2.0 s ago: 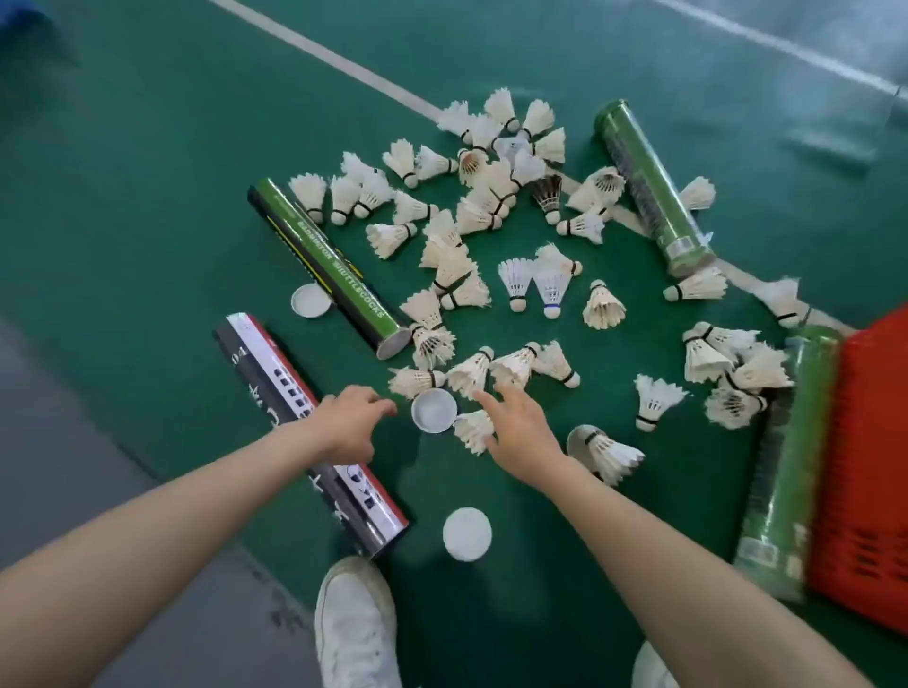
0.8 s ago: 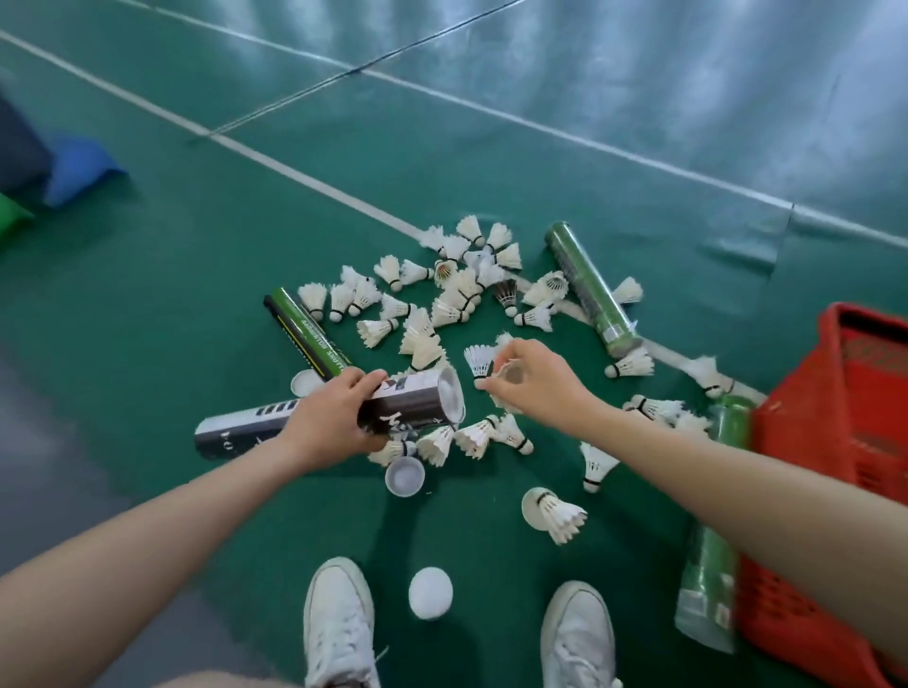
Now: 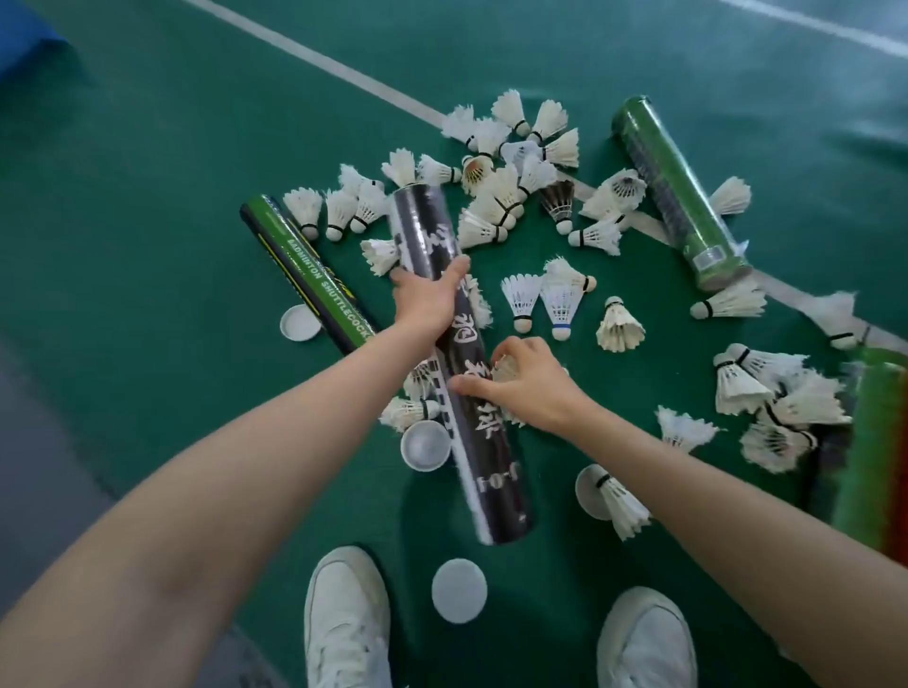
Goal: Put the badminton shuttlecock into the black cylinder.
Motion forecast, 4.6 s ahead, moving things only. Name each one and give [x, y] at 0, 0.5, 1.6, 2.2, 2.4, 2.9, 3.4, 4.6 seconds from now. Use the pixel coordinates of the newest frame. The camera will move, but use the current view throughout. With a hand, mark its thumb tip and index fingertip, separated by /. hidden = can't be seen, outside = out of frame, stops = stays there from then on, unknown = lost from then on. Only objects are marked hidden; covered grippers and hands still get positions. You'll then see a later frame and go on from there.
black shuttlecock tube: [460, 362] [442, 376] [483, 385] [394, 378] [383, 379] [396, 383] [350, 446] [403, 424]
white feather shuttlecock: [508, 374] [530, 366] [562, 367] [633, 310] [585, 304] hidden hidden hidden
left hand: [465, 254]/[394, 270] [400, 313]/[393, 346] [485, 393]/[510, 346] [408, 418]/[381, 353] [398, 419]/[372, 361] [431, 411]/[402, 340] [392, 447]/[365, 381] [444, 445]/[437, 373]
right hand: [450, 375]/[488, 357] [492, 443]/[500, 374] [533, 413]/[534, 362] [630, 288]/[653, 259] [594, 284]/[606, 251] [548, 295]/[530, 277] [560, 415]/[496, 369] [572, 331]/[549, 310]

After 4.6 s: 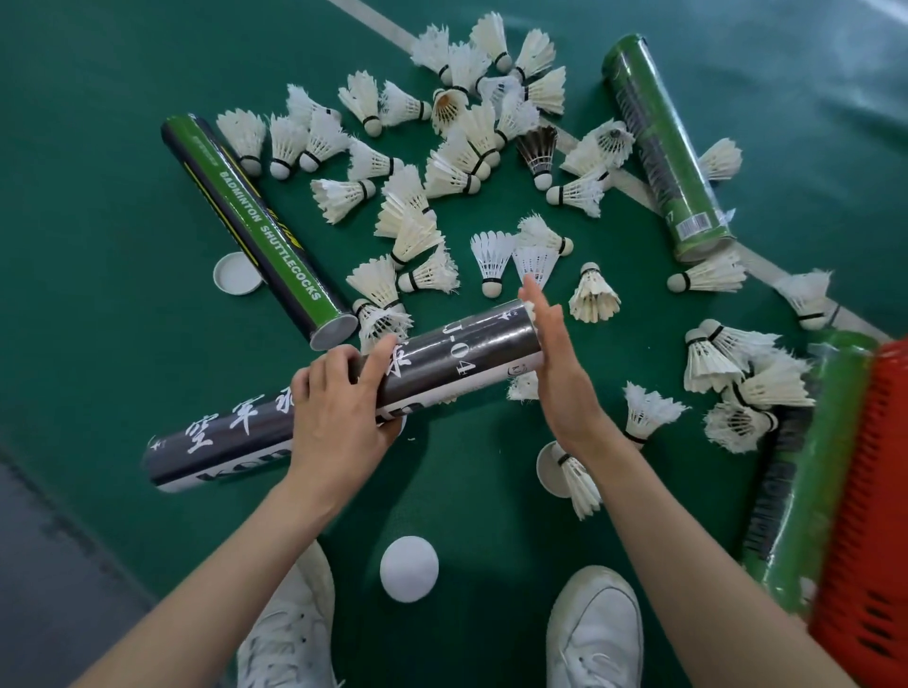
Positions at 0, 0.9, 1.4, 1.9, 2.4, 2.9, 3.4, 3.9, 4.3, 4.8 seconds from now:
black shuttlecock tube: [345, 397] [313, 430] [340, 415] [323, 445] [330, 448] [340, 436] [383, 444] [357, 447] [355, 432] [346, 419]
white feather shuttlecock: [524, 386] [562, 368] [550, 348] hidden hidden hidden hidden hidden hidden hidden
white feather shuttlecock: [579, 484] [579, 484] [579, 484] [579, 484] [595, 402] [586, 397] hidden hidden hidden hidden
white feather shuttlecock: [648, 411] [648, 411] [648, 411] [648, 411] [648, 411] [648, 411] [648, 411] [645, 396] [582, 349] [546, 338]
left hand: [393, 419]/[387, 340] [373, 436]/[366, 364] [392, 436]/[387, 358] [393, 452]/[400, 380] [391, 460]/[400, 387] [395, 460]/[401, 382] [439, 460]/[451, 386] [422, 457]/[433, 381] [420, 441]/[419, 364] [421, 416]/[410, 340]
right hand: [539, 300]/[516, 275] [538, 366]/[565, 335] [546, 313]/[529, 287] [556, 431]/[595, 414] [569, 399]/[586, 379] [581, 355]/[572, 351] [596, 353]/[579, 338] [634, 402]/[641, 405] [589, 334]/[596, 350] [561, 301]/[550, 288]

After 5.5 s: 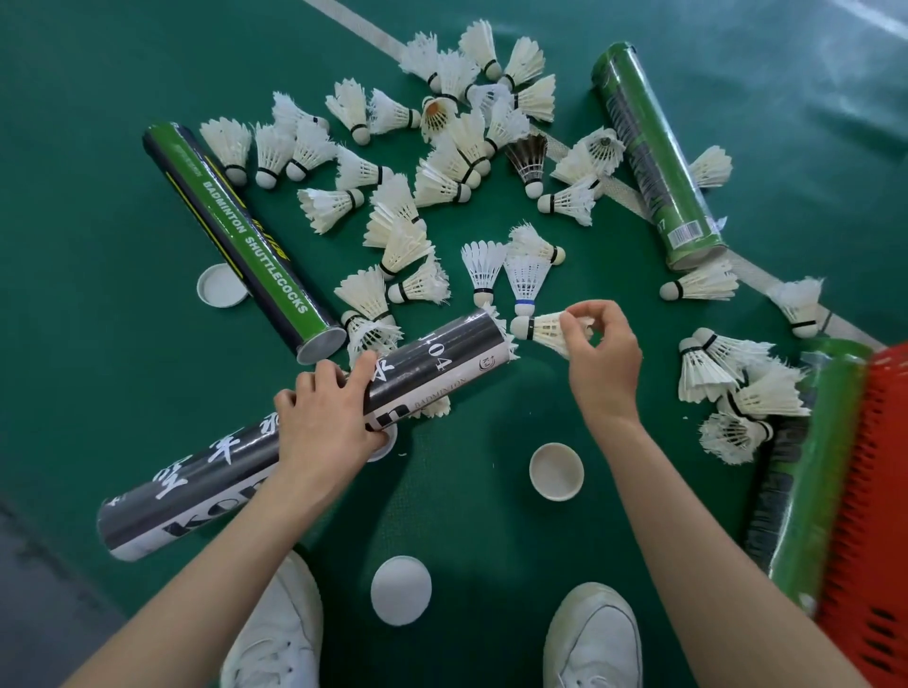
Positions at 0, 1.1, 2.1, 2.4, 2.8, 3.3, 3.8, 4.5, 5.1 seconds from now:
black shuttlecock tube: [305, 434] [282, 449] [220, 462] [229, 459] [242, 439] [290, 385] [300, 375] [317, 413] [318, 426]
white feather shuttlecock: [553, 331] [486, 353] hidden hidden hidden hidden hidden hidden hidden
white feather shuttlecock: [434, 406] [434, 406] [434, 406] [419, 384] [489, 319] hidden hidden hidden hidden
white shuttlecock with blue band: [526, 281] [526, 281] [526, 281] [526, 281] [526, 281] [526, 281] [521, 271] [560, 294] [552, 340]
left hand: [388, 423]/[371, 346] [353, 453]/[340, 374] [309, 437]/[283, 364] [317, 438]/[290, 362] [322, 424]/[311, 351] [370, 376]/[358, 302] [380, 357]/[364, 285] [392, 401]/[382, 325] [390, 433]/[386, 351]
right hand: [568, 316]/[570, 313] [495, 328]/[482, 300] [414, 385]/[428, 351] [405, 396]/[442, 380] [509, 319]/[515, 291] [484, 263]/[464, 264] [510, 284]/[530, 236] [576, 282]/[581, 288] [567, 326]/[557, 309]

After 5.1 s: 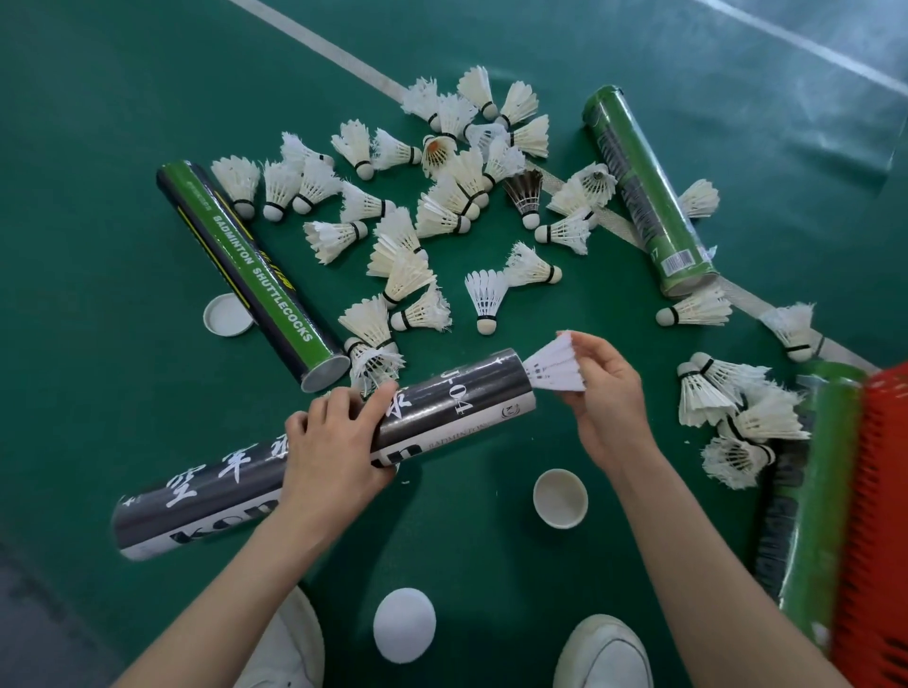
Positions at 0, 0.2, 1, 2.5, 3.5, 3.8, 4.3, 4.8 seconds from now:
black shuttlecock tube: [325, 454] [333, 452] [317, 437] [291, 468] [300, 455] [295, 457] [253, 472] [252, 471]
white shuttlecock with blue band: [555, 366] [550, 373] [508, 343] hidden hidden hidden hidden hidden
white plastic shuttlecock: [487, 299] [487, 299] [487, 299] [546, 338] [503, 352] [485, 350] [434, 318] [435, 336]
white feather shuttlecock: [424, 311] [424, 311] [424, 311] [424, 311] [424, 311] [424, 311] [447, 319] [470, 327]
left hand: [396, 460]/[392, 379] [395, 466]/[392, 386] [388, 425]/[380, 353] [365, 456]/[352, 379] [364, 461]/[353, 379] [359, 455]/[346, 376] [330, 444]/[300, 373] [328, 446]/[301, 374]
right hand: [569, 352]/[559, 336] [563, 346]/[538, 338] [525, 300]/[503, 299] [549, 316]/[562, 303] [508, 323]/[483, 303] [484, 327]/[468, 301] [448, 300]/[441, 289] [456, 324]/[460, 319]

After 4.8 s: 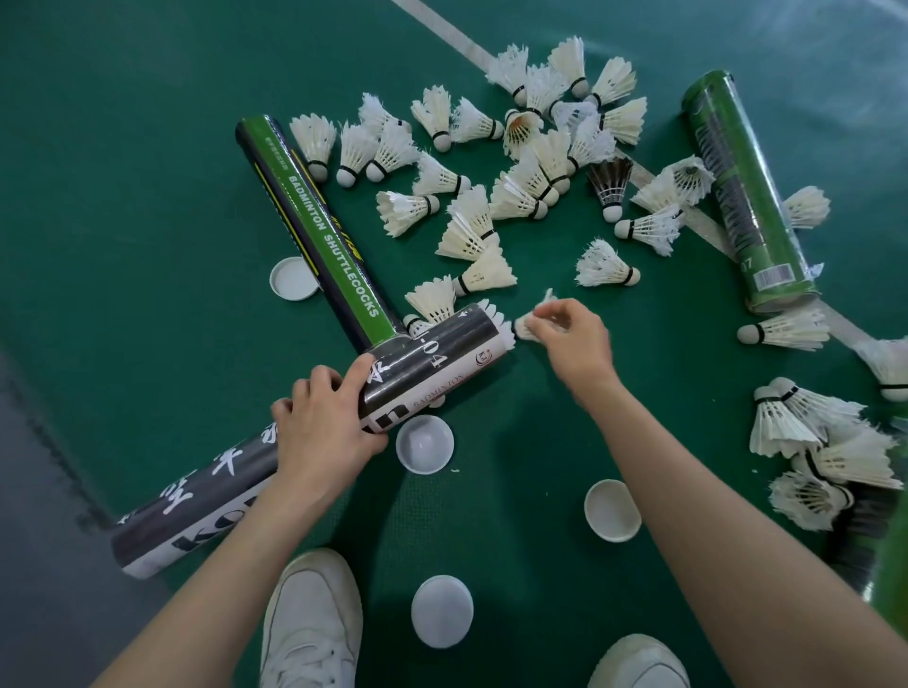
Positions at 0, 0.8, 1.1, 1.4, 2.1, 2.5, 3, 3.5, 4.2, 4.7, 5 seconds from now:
black shuttlecock tube: [312, 441] [411, 439] [407, 443] [377, 439] [305, 448] [353, 441] [409, 438] [414, 426] [397, 447] [403, 436] [393, 418]
white feather shuttlecock: [536, 321] [626, 357] [622, 363] [581, 345] hidden hidden hidden hidden hidden hidden hidden
white feather shuttlecock: [485, 272] [485, 272] [485, 272] [485, 272] [510, 329] [610, 337] [657, 362] hidden hidden hidden hidden
left hand: [386, 426]/[367, 350] [466, 459]/[462, 376] [464, 460]/[459, 375] [443, 446]/[436, 367] [381, 431]/[357, 356] [424, 442]/[414, 360] [465, 463]/[462, 379] [470, 453]/[471, 368] [461, 461]/[463, 379] [479, 435]/[475, 355] [465, 411]/[452, 332]
right hand: [529, 317]/[533, 312] [640, 338]/[612, 331] [657, 350]/[604, 319] [606, 328]/[562, 309] [523, 317]/[519, 310] [622, 335]/[648, 301] [691, 353]/[663, 320] [700, 361]/[637, 319] [604, 385]/[620, 343] [603, 351]/[617, 329] [621, 303]/[592, 264]

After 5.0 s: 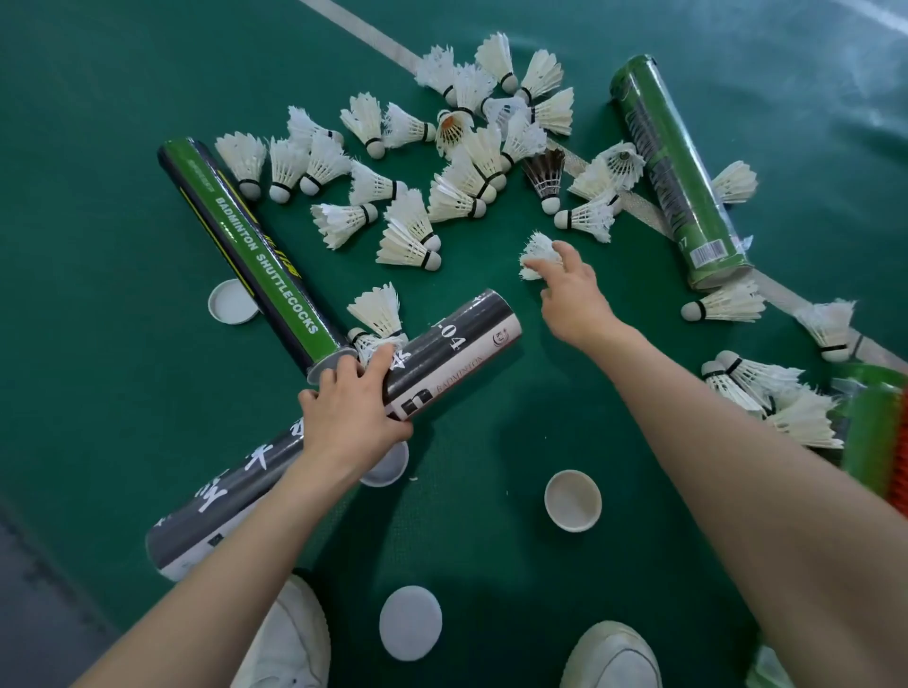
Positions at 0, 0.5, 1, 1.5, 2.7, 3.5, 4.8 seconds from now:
black shuttlecock tube: [336, 433] [342, 426] [368, 443] [399, 444] [368, 471] [354, 497] [368, 475]
off-white tube lid: [573, 501] [573, 501] [573, 501] [573, 501] [573, 501] [595, 425] [580, 410]
white feather shuttlecock: [541, 257] [547, 251] [569, 334] hidden hidden hidden hidden
left hand: [411, 418]/[391, 339] [411, 415]/[391, 337] [432, 444]/[418, 361] [450, 464]/[441, 377] [434, 485]/[440, 404] [429, 491]/[430, 408] [432, 484]/[438, 405]
right hand: [557, 293]/[527, 257] [567, 275]/[562, 258] [571, 344]/[561, 362] [620, 347]/[538, 372] [562, 398]/[568, 381] [580, 414]/[591, 384] [555, 397]/[552, 366]

